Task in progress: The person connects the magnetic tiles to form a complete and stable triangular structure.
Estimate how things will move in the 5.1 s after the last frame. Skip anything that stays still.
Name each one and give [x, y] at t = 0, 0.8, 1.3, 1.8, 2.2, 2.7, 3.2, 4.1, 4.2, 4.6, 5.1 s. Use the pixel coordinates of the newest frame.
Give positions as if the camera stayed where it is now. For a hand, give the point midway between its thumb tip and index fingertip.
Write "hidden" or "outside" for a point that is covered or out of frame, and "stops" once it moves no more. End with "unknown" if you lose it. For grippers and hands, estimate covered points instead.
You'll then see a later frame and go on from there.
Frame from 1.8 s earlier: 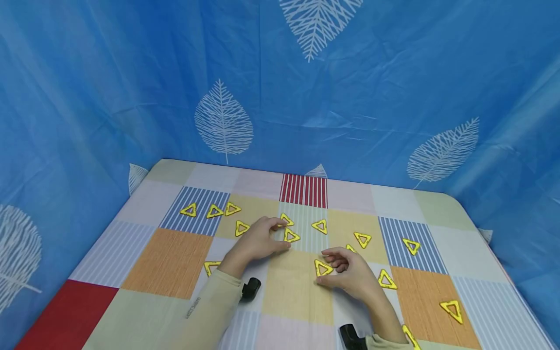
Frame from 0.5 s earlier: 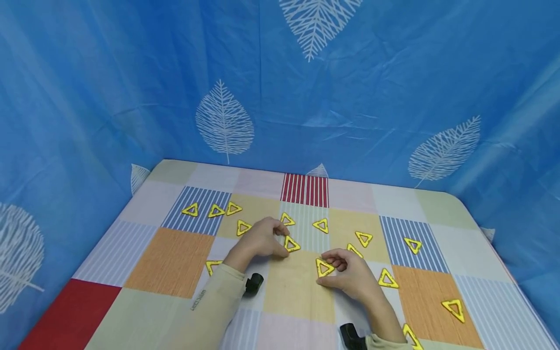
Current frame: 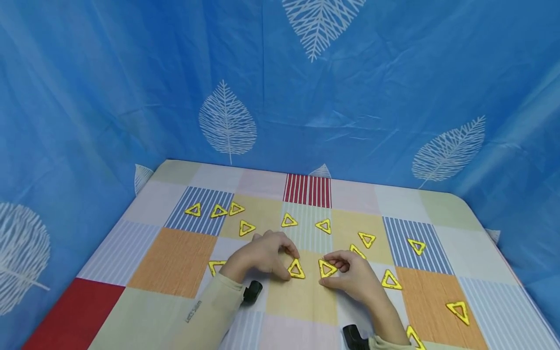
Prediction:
yellow triangular magnetic tile with red back: [326, 269] [327, 270] [326, 269] [326, 270] [325, 266] [327, 265] [323, 265] [323, 265] [321, 265] [316, 267] [309, 268]
right hand: [323, 272] [322, 273] [325, 271] [325, 272] [325, 268] [328, 270] [322, 272] [320, 267] [319, 268] [313, 272] [306, 273]

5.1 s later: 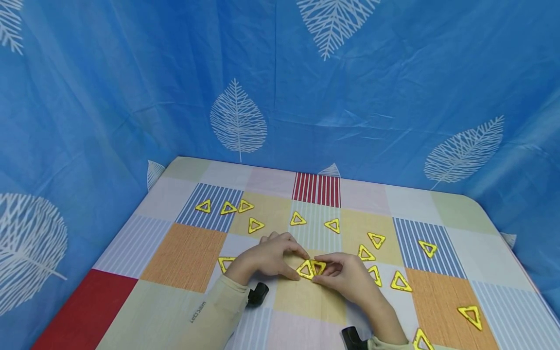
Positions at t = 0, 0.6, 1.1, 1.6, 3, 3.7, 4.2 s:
left hand: [307, 271] [306, 271] [305, 269] [302, 267] [256, 224] stops

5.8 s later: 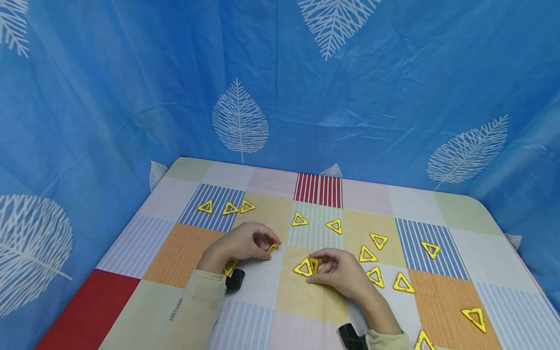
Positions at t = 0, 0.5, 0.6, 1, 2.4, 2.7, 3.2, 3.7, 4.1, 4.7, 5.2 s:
yellow triangular magnetic tile with red back: [272, 248] [273, 248] [273, 247] [274, 246] [300, 258] stops
left hand: [277, 253] [279, 253] [277, 252] [278, 251] [303, 262] [304, 262] [303, 263] [305, 266] [305, 266] [303, 265] [302, 261]

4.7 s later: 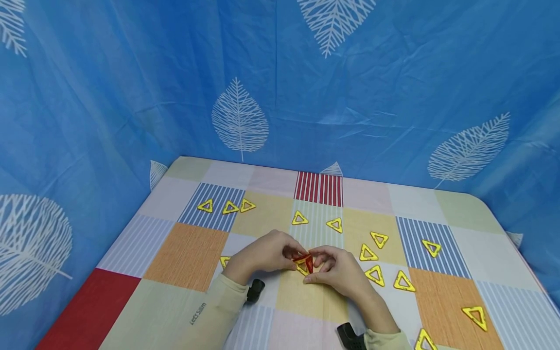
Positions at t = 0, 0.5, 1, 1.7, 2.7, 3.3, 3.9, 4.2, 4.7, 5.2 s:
left hand: [304, 264] [302, 260] [298, 256] [299, 254] [301, 221] [302, 216] [301, 218] [299, 218] [303, 220] [306, 226]

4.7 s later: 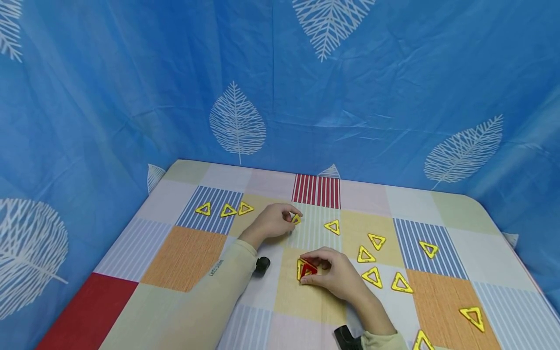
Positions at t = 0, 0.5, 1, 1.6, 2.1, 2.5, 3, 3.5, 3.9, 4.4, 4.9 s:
yellow triangular magnetic tile with red back: [296, 219] [298, 224] [299, 229] [296, 249] [298, 259] stops
left hand: [301, 222] [304, 228] [306, 234] [304, 254] [304, 264] stops

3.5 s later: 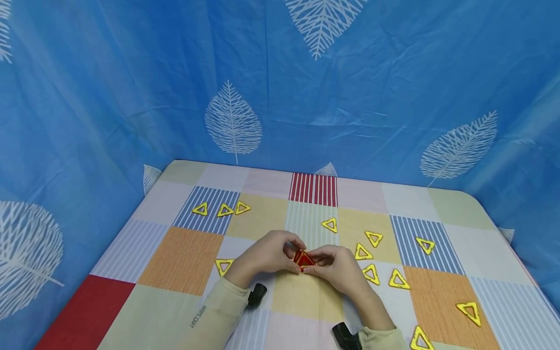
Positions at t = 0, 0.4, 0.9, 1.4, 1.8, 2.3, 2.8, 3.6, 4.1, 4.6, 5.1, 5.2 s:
yellow triangular magnetic tile with red back: [304, 261] [301, 263] [301, 261] [299, 261] [299, 260] [288, 246] [274, 236] stops
yellow triangular magnetic tile with red back: [301, 261] [299, 262] [300, 261] [299, 261] [299, 260] [287, 246] [273, 237] stops
yellow triangular magnetic tile with red back: [307, 257] [305, 259] [305, 258] [304, 258] [304, 257] [292, 244] [278, 235] stops
yellow triangular magnetic tile with red back: [297, 257] [295, 257] [296, 256] [296, 256] [296, 255] [285, 243] [270, 232] stops
left hand: [305, 263] [302, 262] [303, 263] [305, 263] [304, 262] [292, 247] [278, 237] stops
right hand: [306, 264] [305, 266] [305, 266] [306, 265] [305, 265] [306, 265] [306, 265] [321, 250] [351, 247] [359, 252] stops

